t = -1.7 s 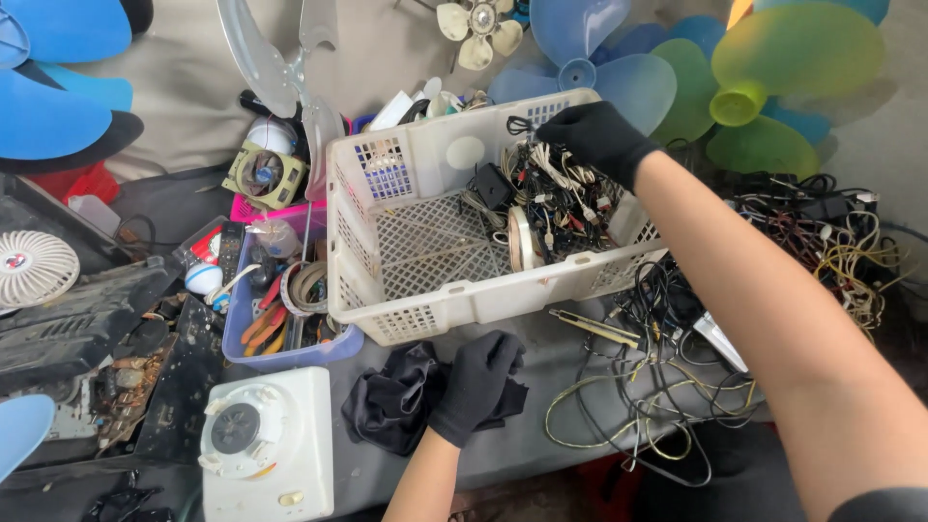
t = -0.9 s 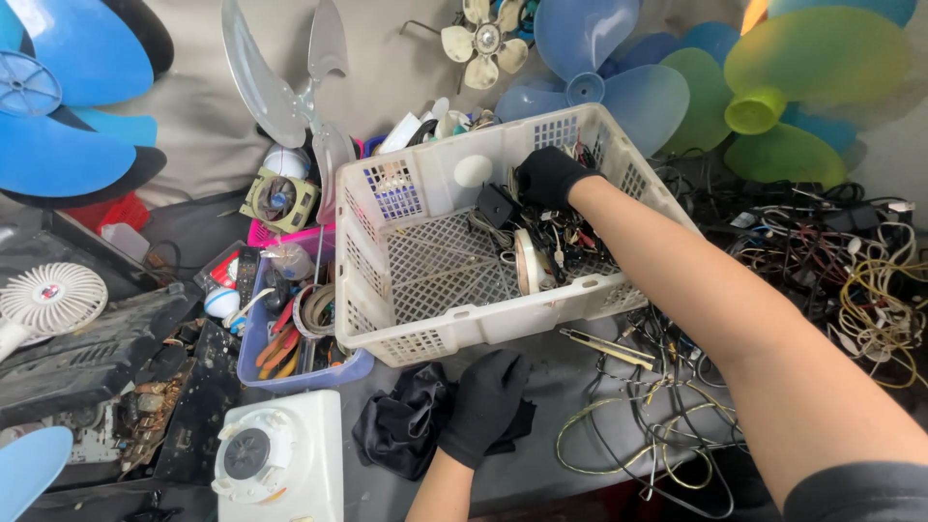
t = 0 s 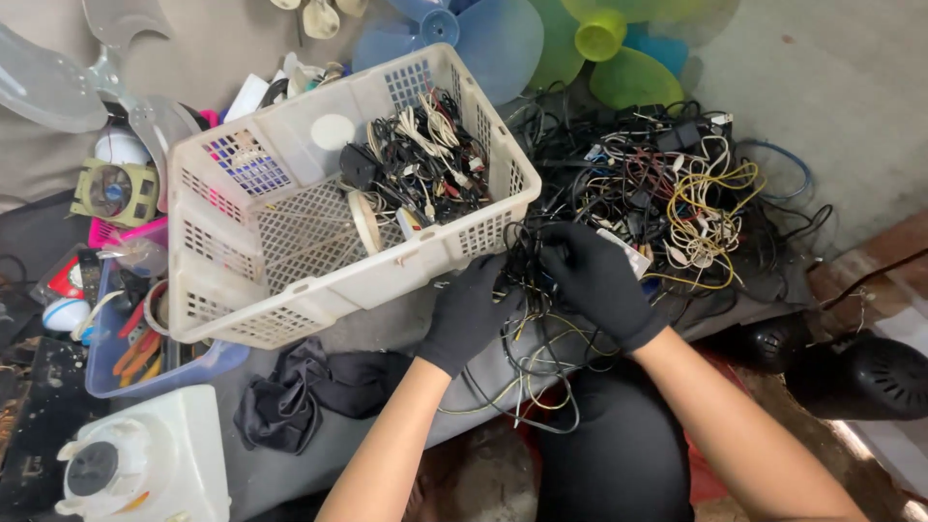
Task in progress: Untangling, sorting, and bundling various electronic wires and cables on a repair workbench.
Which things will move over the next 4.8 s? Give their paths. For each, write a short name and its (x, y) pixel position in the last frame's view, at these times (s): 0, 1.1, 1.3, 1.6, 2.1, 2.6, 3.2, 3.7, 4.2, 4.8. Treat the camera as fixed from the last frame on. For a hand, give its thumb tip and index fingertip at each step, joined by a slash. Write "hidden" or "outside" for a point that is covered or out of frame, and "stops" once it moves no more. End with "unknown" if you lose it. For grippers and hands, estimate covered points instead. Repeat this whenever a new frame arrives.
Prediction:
black AV cable with yellow plug: (529, 297) (553, 243) (545, 240) (546, 229) (571, 244) (602, 238) (491, 343) (434, 319) (413, 329) (411, 354)
left hand: (520, 290)/(507, 260) (507, 265)/(490, 269) (484, 266)/(480, 261) (474, 279)/(470, 262) (416, 297)/(411, 295) (376, 361)/(359, 345) (365, 353)/(357, 356) (236, 369)/(246, 385) (335, 349)/(314, 320) (333, 362)/(333, 403)
right hand: (543, 252)/(543, 231) (612, 237)/(608, 237) (613, 235)/(615, 238) (604, 234)/(605, 242) (638, 242)/(623, 262) (648, 215)/(659, 253) (491, 300)/(489, 313) (560, 276)/(579, 290) (495, 302)/(510, 308) (456, 348)/(474, 342)

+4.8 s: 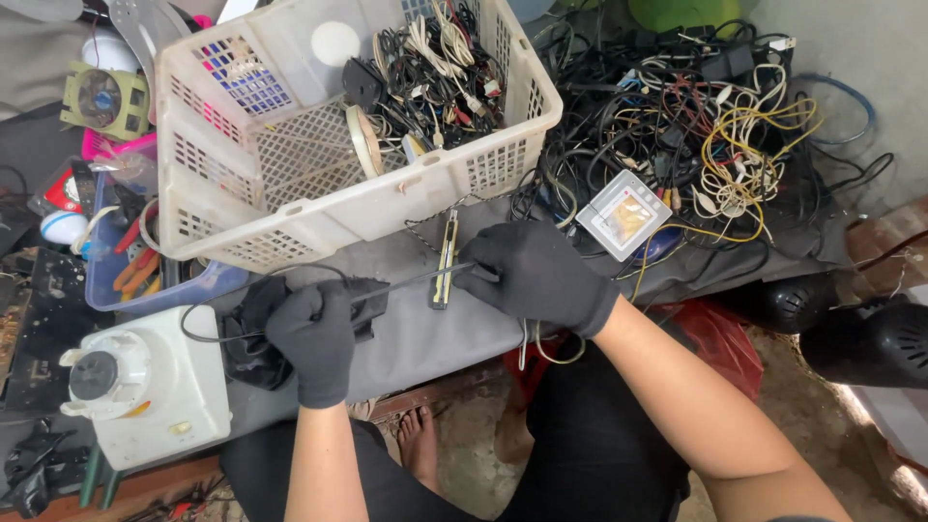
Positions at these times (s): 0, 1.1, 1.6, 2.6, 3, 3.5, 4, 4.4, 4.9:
black AV cable with yellow plug: (406, 281) (433, 267) (411, 308) (471, 187) (448, 199) (448, 280) (482, 205) (435, 270) (465, 226)
left hand: (329, 288)/(327, 327) (372, 271)/(381, 297) (441, 274)/(431, 247) (398, 262)/(406, 247) (421, 296)/(412, 302) (434, 300)/(428, 296) (316, 276)/(307, 296) (444, 275)/(418, 288) (318, 282)/(308, 297)
right hand: (452, 276)/(471, 271) (529, 240)/(544, 261) (460, 279)/(475, 284) (669, 157)/(659, 167) (606, 169)/(597, 149) (459, 268)/(497, 268) (719, 128)/(714, 105) (438, 276)/(419, 234) (619, 156)/(627, 164)

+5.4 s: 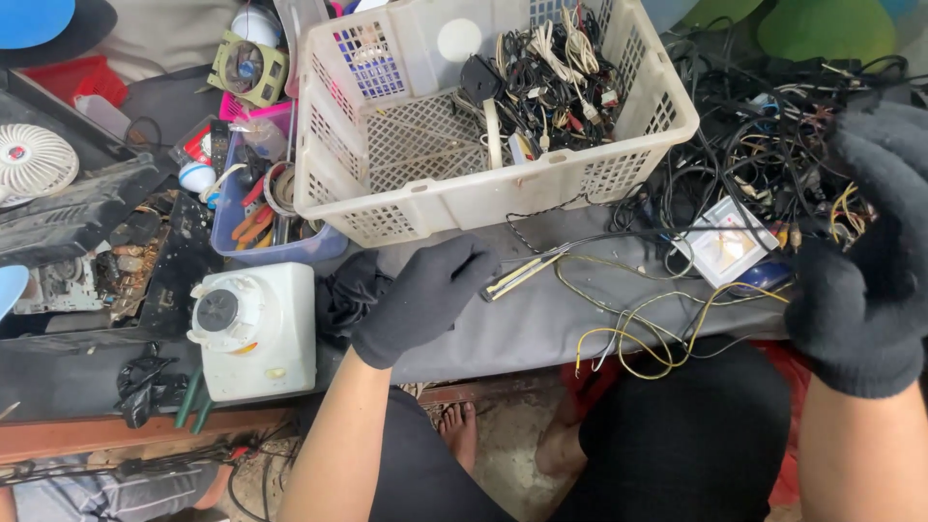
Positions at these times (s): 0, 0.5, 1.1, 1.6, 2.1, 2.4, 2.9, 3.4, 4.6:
black AV cable with yellow plug: (558, 246) (521, 239) (518, 248) (494, 246) (498, 265) (503, 266) (521, 254) (488, 254) (466, 263)
left hand: (489, 257)/(483, 278) (506, 235)/(509, 243) (490, 264)/(498, 277) (484, 260)/(494, 278) (490, 262)/(502, 257) (485, 261)/(489, 258) (472, 245)/(488, 255) (460, 244)/(479, 230) (431, 228)/(437, 221)
right hand: (822, 240)/(819, 152) (542, 243)/(544, 263) (539, 253)/(527, 266) (500, 247)/(508, 255) (482, 227)/(481, 234) (486, 228)/(486, 234) (513, 237)/(517, 239) (487, 254)/(482, 257) (470, 270)/(486, 296)

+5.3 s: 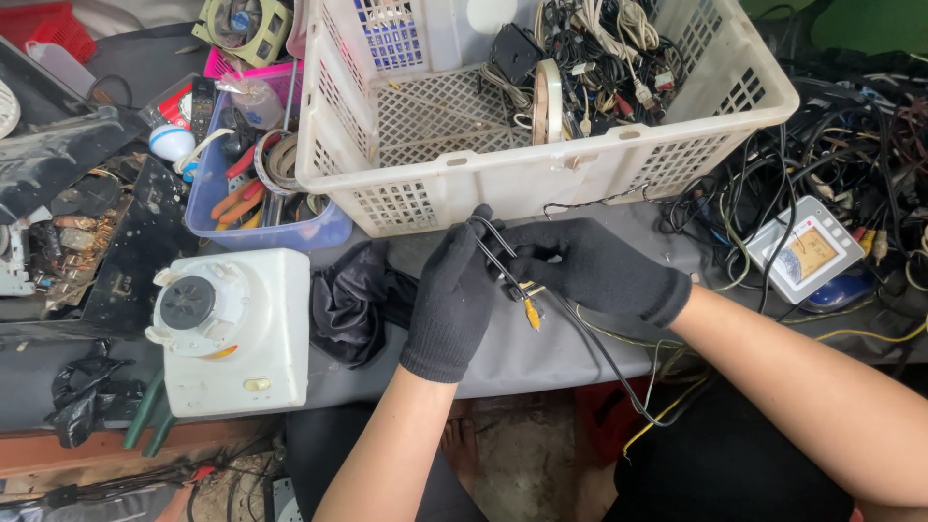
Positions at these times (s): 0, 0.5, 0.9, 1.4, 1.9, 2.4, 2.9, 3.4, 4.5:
black AV cable with yellow plug: (508, 268) (510, 265) (512, 261) (522, 257) (524, 261) (527, 263) (528, 265) (519, 262) (520, 258)
left hand: (466, 229)/(480, 213) (506, 231)/(508, 220) (515, 242)/(522, 225) (505, 242)/(500, 233) (504, 248)/(508, 234) (523, 251)/(516, 240) (529, 268)/(526, 260) (512, 257)/(516, 258) (502, 246)/(515, 246)
right hand: (503, 266)/(490, 247) (510, 236)/(496, 237) (501, 270)/(501, 248) (533, 244)/(528, 259) (547, 273)/(538, 265) (527, 279)/(519, 270) (535, 284)/(538, 276) (539, 256)/(544, 260) (520, 267)/(515, 256)

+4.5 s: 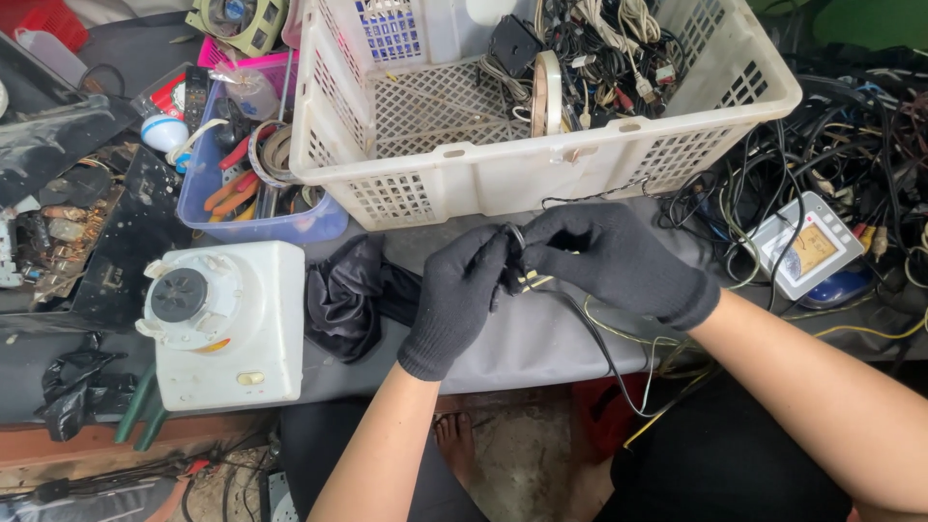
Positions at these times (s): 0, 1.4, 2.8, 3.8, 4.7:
black AV cable with yellow plug: (518, 254) (490, 255) (474, 256) (473, 266) (460, 273)
left hand: (499, 241)/(512, 241) (465, 215)/(481, 223) (460, 227)/(473, 218) (435, 214)/(453, 233) (384, 217)/(410, 249)
right hand: (517, 262)/(512, 251) (510, 243)/(508, 258) (486, 278)/(479, 275) (484, 266)/(495, 282) (477, 284)/(487, 278)

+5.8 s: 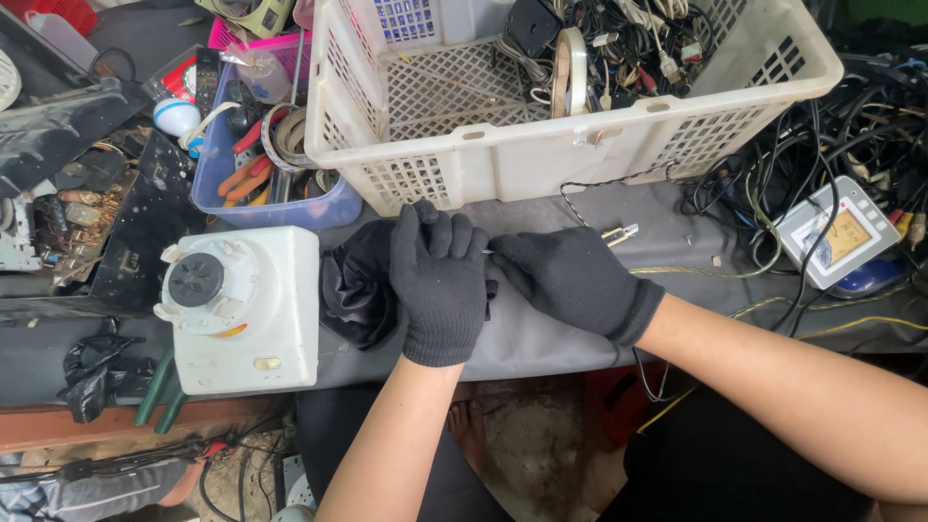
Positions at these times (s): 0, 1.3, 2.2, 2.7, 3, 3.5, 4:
black AV cable with yellow plug: (486, 257) (493, 248) (496, 243) (449, 247) (503, 231) (533, 227) (542, 232)
left hand: (408, 206)/(426, 226) (473, 208)/(477, 243) (479, 198)/(514, 214) (430, 201)/(446, 235) (504, 218)/(510, 237) (522, 238)/(530, 230) (534, 244)/(545, 246)
right hand: (503, 261)/(503, 255) (505, 257)/(521, 286) (501, 243)/(507, 278) (493, 267)/(513, 287) (533, 242)/(535, 233) (551, 231)/(537, 191) (554, 240)/(540, 207)

